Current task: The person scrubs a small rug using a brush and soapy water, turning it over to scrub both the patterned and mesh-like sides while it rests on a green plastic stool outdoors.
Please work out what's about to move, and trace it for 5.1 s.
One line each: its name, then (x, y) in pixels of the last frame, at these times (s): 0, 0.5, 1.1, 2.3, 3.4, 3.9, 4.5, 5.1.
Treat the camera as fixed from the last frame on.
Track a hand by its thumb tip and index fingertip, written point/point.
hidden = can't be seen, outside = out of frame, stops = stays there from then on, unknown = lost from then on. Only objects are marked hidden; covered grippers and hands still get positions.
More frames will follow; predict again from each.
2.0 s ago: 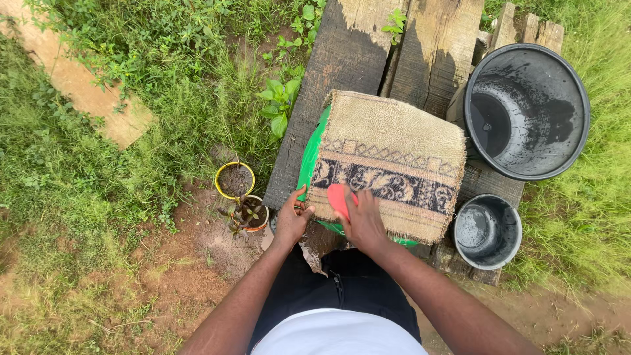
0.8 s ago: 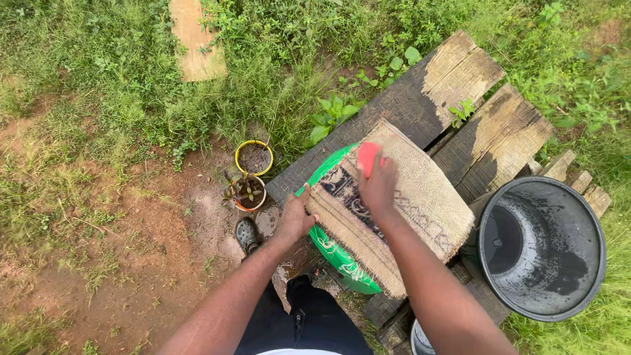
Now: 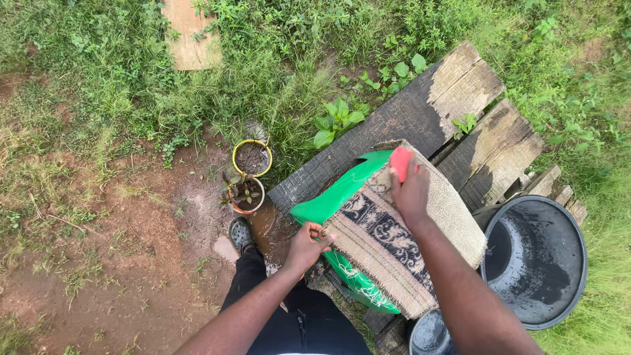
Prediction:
red scrub brush: (401, 164) (353, 202) (358, 219) (359, 267) (389, 275) (402, 273) (340, 274) (362, 266)
left hand: (330, 239)/(319, 233) (328, 234)/(320, 227) (317, 224)/(320, 223) (327, 222)/(317, 222) (320, 217)/(312, 208) (321, 232)/(318, 214) (332, 228)/(317, 216) (331, 230)/(314, 216)
right hand: (385, 173)/(405, 154) (348, 212)/(362, 183) (357, 233)/(364, 208) (356, 272)/(372, 244) (372, 276)/(410, 275) (388, 277)/(425, 270) (323, 277)/(358, 271) (339, 262)/(379, 264)

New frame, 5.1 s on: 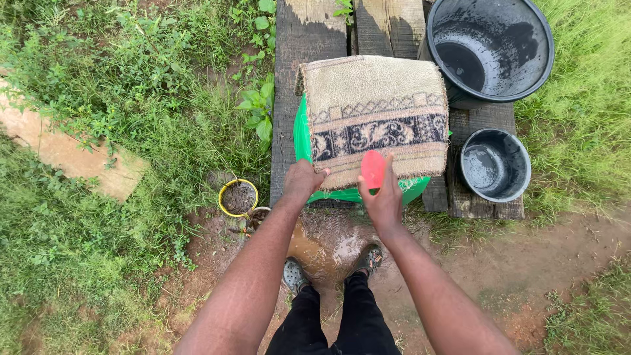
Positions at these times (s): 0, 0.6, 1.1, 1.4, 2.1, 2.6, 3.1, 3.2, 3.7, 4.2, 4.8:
beige patterned rug with mesh backing: (375, 120) (375, 118) (375, 123) (374, 118) (370, 118) (372, 120) (361, 119) (364, 120) (361, 122) (358, 120) (347, 121)
red scrub brush: (374, 170) (338, 190) (319, 226) (353, 180) (326, 214) (324, 230) (373, 186) (353, 175) (451, 188) (388, 173) (426, 198)
left hand: (329, 173)/(310, 178) (328, 171)/(309, 176) (327, 173)/(309, 178) (327, 172)/(310, 177) (322, 170)/(307, 178) (323, 169)/(306, 173) (318, 166)/(302, 174) (317, 167)/(304, 177) (314, 168)/(302, 179) (311, 169)/(305, 177) (281, 157)/(260, 140)
right hand: (357, 185)/(382, 156) (333, 203)/(347, 174) (328, 240)/(315, 212) (343, 194)/(362, 166) (336, 227)/(335, 196) (334, 231)/(327, 203) (360, 198)/(387, 171) (343, 189)/(364, 157) (433, 190)/(461, 172) (377, 184)/(395, 165) (432, 201)/(426, 198)

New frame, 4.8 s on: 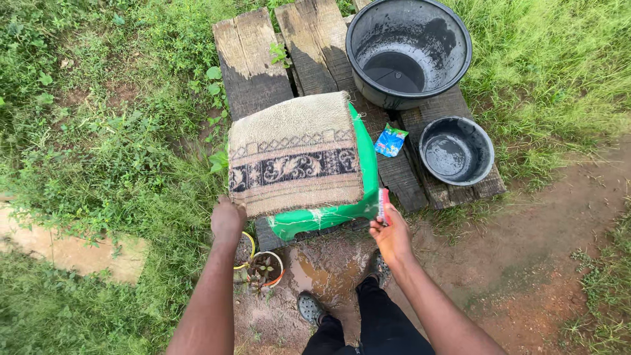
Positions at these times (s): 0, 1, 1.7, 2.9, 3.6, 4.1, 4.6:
red scrub brush: (384, 206) (378, 207) (349, 206) (342, 134) (313, 134) (308, 126) (335, 173)
left hand: (241, 206)/(219, 195) (309, 216)/(308, 192) (311, 205)/(309, 189) (323, 177)/(318, 159) (310, 202)/(297, 193) (301, 215)/(297, 194) (302, 207)/(293, 196)
right hand: (389, 208)/(385, 205) (367, 210)/(388, 190) (357, 223)/(347, 195) (349, 146)/(340, 121) (319, 145)/(307, 125) (317, 132)/(297, 119) (347, 163)/(323, 171)

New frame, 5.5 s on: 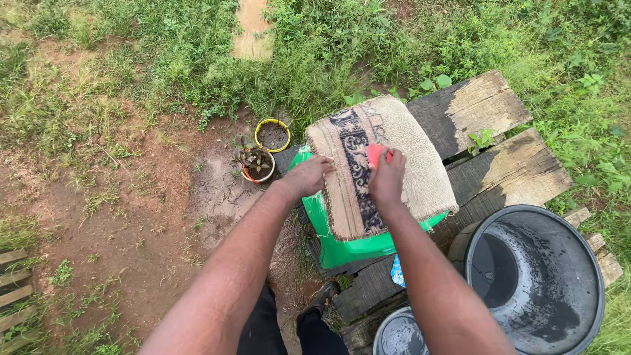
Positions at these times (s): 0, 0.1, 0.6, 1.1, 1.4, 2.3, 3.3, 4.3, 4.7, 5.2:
beige patterned rug with mesh backing: (380, 166) (379, 164) (375, 166) (371, 165) (374, 167) (371, 159) (367, 168) stops
red scrub brush: (379, 157) (362, 171) (383, 143) (366, 168) (333, 199) (370, 216) (378, 204) (358, 185) (342, 186) (399, 130)
left hand: (320, 180)/(334, 169) (318, 178)/(333, 168) (320, 172)/(332, 162) (318, 177)/(329, 157) (320, 177)/(330, 161) (337, 192)/(337, 156) (347, 194)/(368, 182) (314, 166)/(330, 162) (314, 164)/(330, 157) (312, 164)/(330, 150)
right hand: (372, 167)/(382, 150) (360, 185)/(368, 167) (376, 155)/(386, 135) (367, 177)/(369, 160) (337, 212)/(339, 188) (376, 231)/(372, 205) (374, 219)/(388, 196) (367, 195)/(363, 171) (347, 201)/(350, 179) (388, 143)/(404, 127)

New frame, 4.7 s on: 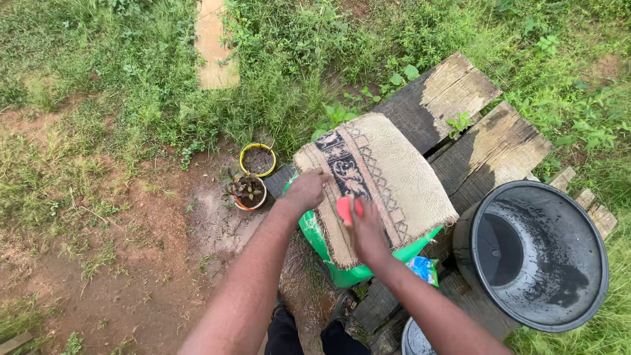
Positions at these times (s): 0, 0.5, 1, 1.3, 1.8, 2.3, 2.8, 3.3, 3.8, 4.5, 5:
beige patterned rug with mesh backing: (373, 187) (374, 188) (368, 193) (368, 190) (370, 178) (380, 167) (467, 190) (429, 209) (359, 187) (356, 193) (356, 186)
red scrub brush: (348, 209) (395, 144) (366, 167) (336, 184) (426, 251) (443, 233) (506, 178) (513, 119) (379, 231) (417, 261) (423, 222)
left hand: (316, 190)/(331, 180) (313, 191)/(330, 174) (303, 193)/(313, 172) (295, 202)/(306, 175) (333, 259)/(348, 222) (380, 204)/(367, 203) (426, 178)/(412, 170) (326, 143)/(336, 149) (279, 176)/(276, 181) (303, 194)/(270, 184) (285, 160)/(269, 155)
right hand: (356, 224)/(355, 202) (387, 159)/(400, 139) (375, 180)/(364, 156) (339, 200)/(344, 178) (428, 253)/(427, 238) (430, 228)/(441, 225) (496, 180)/(502, 171) (499, 124)/(506, 110) (372, 231)/(375, 207) (419, 246)/(417, 248) (419, 218)/(422, 208)

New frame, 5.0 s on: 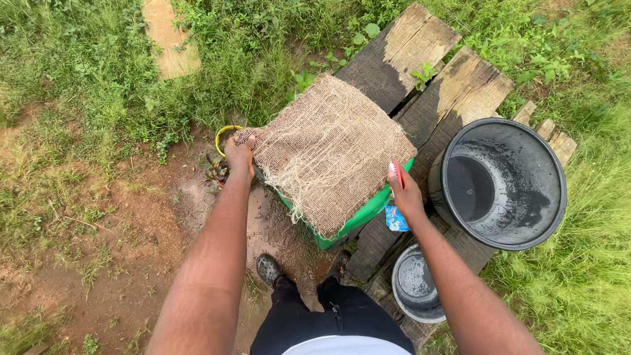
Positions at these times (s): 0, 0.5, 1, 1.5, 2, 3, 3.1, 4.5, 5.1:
red scrub brush: (396, 176) (385, 180) (389, 183) (389, 177) (343, 221) (382, 189) (369, 196) (298, 205) hidden
left hand: (253, 138)/(236, 136) (347, 177)/(352, 157) (344, 184)/(358, 173) (342, 180)/(357, 173) (345, 182)/(359, 173) (345, 179)/(360, 173) (346, 176)/(361, 172) (294, 177)/(271, 171) (293, 175)/(272, 172)
right hand: (391, 172)/(394, 162) (384, 189)/(397, 159) (382, 198)/(398, 168) (370, 200)/(384, 174) (348, 232)/(353, 202) (375, 204)/(389, 178) (361, 207)/(379, 180) (308, 222)/(294, 194) (334, 250)/(309, 237)

